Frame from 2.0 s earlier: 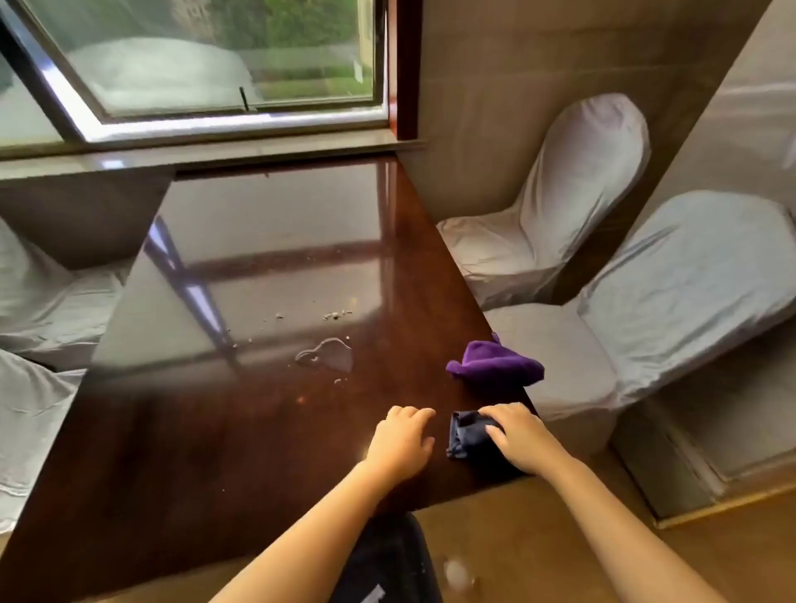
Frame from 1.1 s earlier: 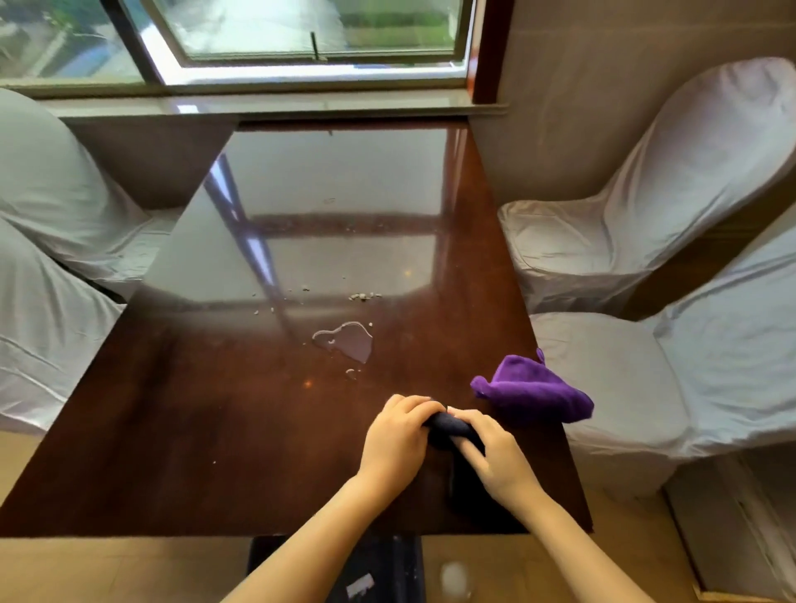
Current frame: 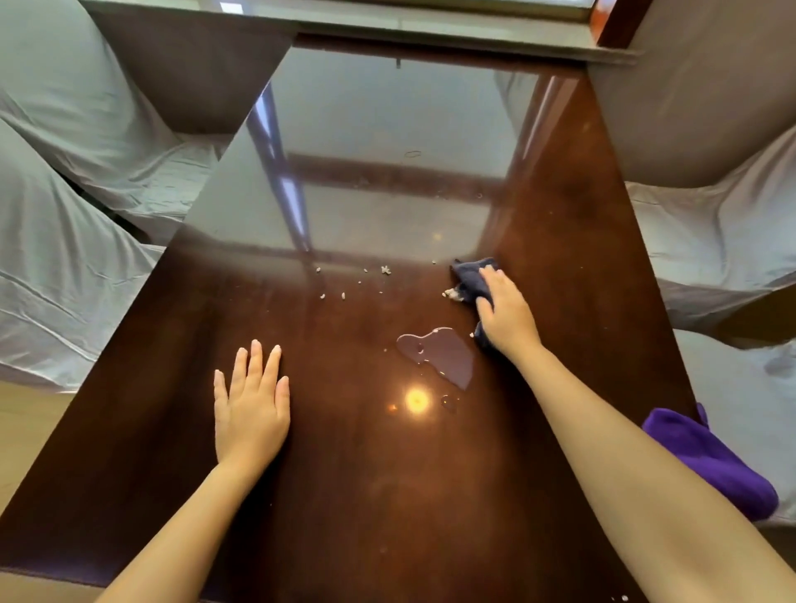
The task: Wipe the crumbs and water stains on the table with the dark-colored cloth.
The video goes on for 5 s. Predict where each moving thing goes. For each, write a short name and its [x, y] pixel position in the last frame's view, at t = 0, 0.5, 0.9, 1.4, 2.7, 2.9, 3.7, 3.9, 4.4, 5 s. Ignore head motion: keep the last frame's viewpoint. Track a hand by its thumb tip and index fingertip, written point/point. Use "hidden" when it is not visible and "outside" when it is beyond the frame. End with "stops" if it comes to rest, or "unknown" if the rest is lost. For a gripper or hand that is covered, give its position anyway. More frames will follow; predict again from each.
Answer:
dark blue-grey cloth: [476, 292] [382, 378] [474, 272] [382, 245] [346, 383] [392, 321] [346, 424] [326, 471] [294, 588] outside
white crumbs: [450, 293] [386, 412] [376, 399] [376, 399] [376, 399] [376, 399] [368, 463] [354, 515] outside outside
left hand: [282, 380]/[271, 347] [283, 380]/[271, 347] [282, 378]/[271, 347] [284, 381]/[274, 353] [272, 402]/[259, 370] [274, 402]/[259, 369] [256, 416]/[238, 382] [242, 435]/[221, 399] [243, 440]/[221, 403] [247, 440]/[222, 402]
right hand: [483, 297]/[486, 267] [408, 392]/[388, 364] [489, 266]/[483, 244] [394, 243]/[387, 221] [381, 377]/[360, 356] [421, 322]/[400, 300] [363, 441]/[339, 407] [349, 491]/[321, 457] outside/[286, 580] outside

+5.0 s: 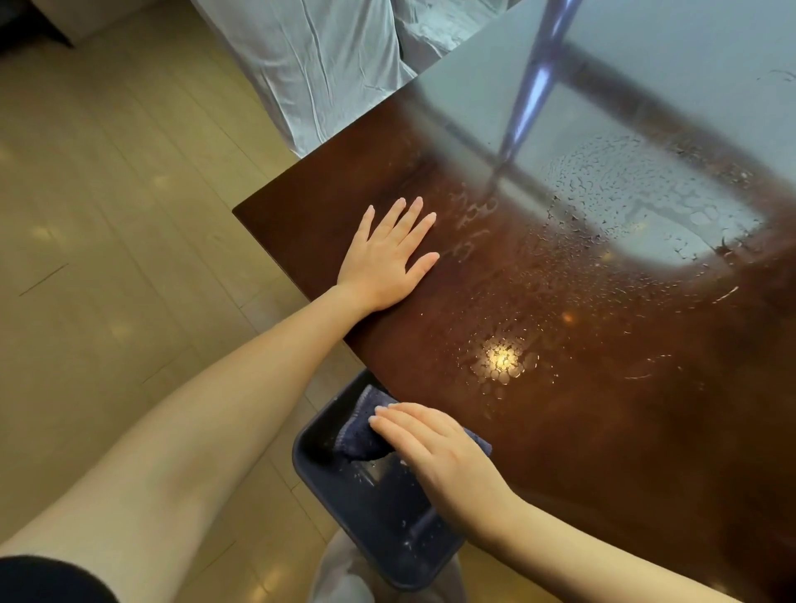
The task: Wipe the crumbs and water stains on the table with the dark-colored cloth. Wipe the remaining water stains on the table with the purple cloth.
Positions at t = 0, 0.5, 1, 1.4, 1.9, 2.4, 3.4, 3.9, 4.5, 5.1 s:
dark blue-grey cloth: [379, 426] [505, 347] [461, 369] [409, 399] [407, 415] [615, 478] outside stops
purple cloth: outside outside outside outside outside outside outside outside outside [731, 372]
white crumbs: [441, 471] [451, 515] [451, 515] [451, 515] [451, 515] hidden hidden hidden hidden hidden
left hand: [433, 254]/[429, 212] [432, 254]/[429, 211] [431, 252]/[428, 212] [431, 252]/[429, 212] [432, 252]/[428, 211] [737, 497]/[742, 449] outside outside outside [505, 207]/[510, 165]
right hand: [401, 450]/[376, 418] [543, 326]/[526, 295] [481, 413]/[471, 360] [431, 471]/[407, 412] [445, 448]/[409, 407] [753, 538]/[677, 470] outside outside outside [736, 379]/[771, 383]

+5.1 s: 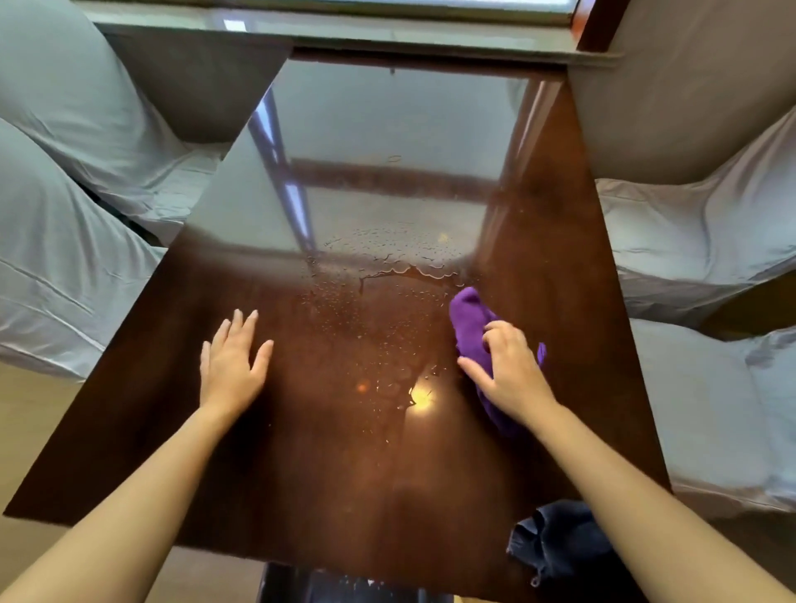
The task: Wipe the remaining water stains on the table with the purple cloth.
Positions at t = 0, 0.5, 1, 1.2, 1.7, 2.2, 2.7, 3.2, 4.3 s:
purple cloth: [483, 344] [496, 335] [401, 282] [368, 314] [478, 287] [437, 237] [357, 250] [324, 282] [322, 511]
left hand: [268, 344]/[253, 313] [269, 334]/[247, 306] [268, 335]/[246, 308] [267, 334]/[246, 308] [269, 333]/[247, 308] [270, 335]/[248, 311] [267, 335]/[247, 310] [265, 337]/[245, 309] [221, 415]/[215, 379]
right hand: [467, 361]/[486, 348] [463, 342]/[476, 310] [363, 278]/[370, 254] [337, 326]/[334, 300] [441, 275]/[455, 252] [402, 226]/[411, 207] [322, 242]/[320, 224] [297, 287]/[283, 271] [282, 571]/[252, 536]

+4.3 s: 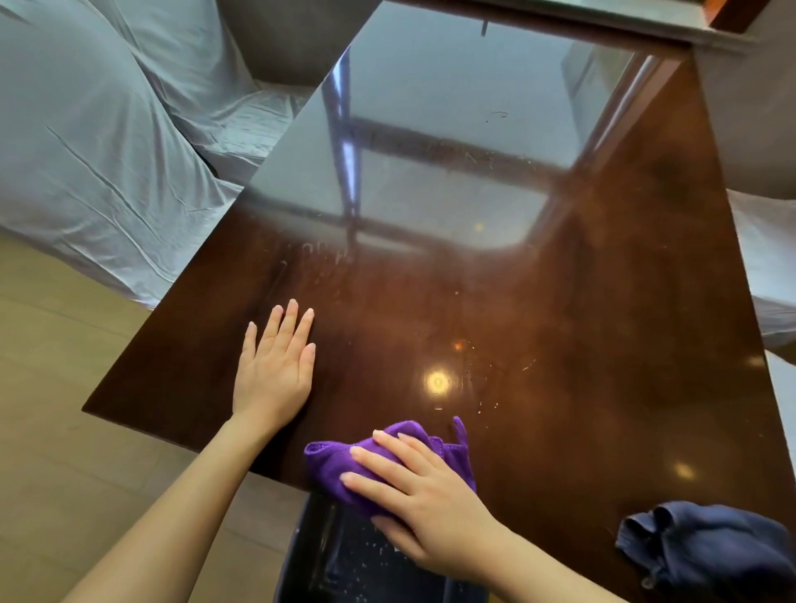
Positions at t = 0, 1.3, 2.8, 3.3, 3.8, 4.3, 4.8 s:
purple cloth: [386, 466] [414, 449] [384, 420] [333, 405] [335, 463] [622, 429] outside
left hand: [309, 345]/[303, 308] [312, 345]/[304, 310] [309, 344]/[304, 308] [292, 372]/[289, 328] [329, 503]/[317, 459] [613, 453]/[590, 386] [790, 443]/[762, 407]
right hand: [372, 515]/[344, 474] [391, 493]/[374, 443] [355, 452]/[345, 405] [305, 427]/[323, 373] [365, 479]/[352, 436] [659, 445]/[636, 393] outside

